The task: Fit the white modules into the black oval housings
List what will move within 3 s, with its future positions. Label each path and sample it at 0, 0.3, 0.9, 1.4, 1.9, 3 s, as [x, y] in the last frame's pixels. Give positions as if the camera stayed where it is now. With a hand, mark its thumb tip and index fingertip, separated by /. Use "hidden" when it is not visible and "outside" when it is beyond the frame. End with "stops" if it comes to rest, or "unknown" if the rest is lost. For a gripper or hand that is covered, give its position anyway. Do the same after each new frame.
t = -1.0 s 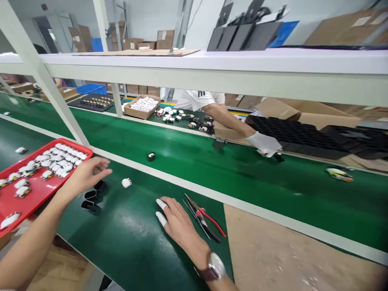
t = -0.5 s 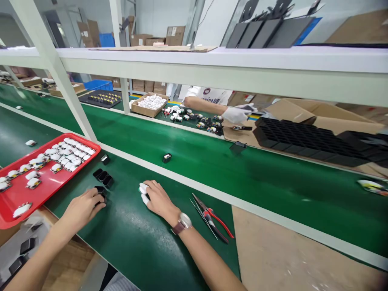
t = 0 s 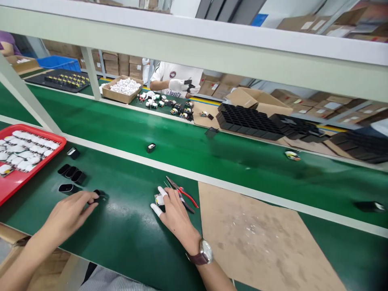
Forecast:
white module: [159, 199] [159, 200] [156, 196] [142, 191] [137, 191] [142, 195]
black oval housing: [100, 196] [136, 191] [137, 187] [136, 193] [133, 198] [139, 199]
left hand: [95, 202]/[96, 198] [137, 192]/[138, 189] [139, 195]/[141, 176] [137, 199]/[143, 180] [138, 205]/[144, 181] [140, 205]/[140, 207]
right hand: [158, 202]/[156, 190] [156, 203]/[154, 192] [159, 205]/[158, 191] [150, 204]/[143, 193] [146, 205]/[142, 193] [150, 208]/[145, 196]

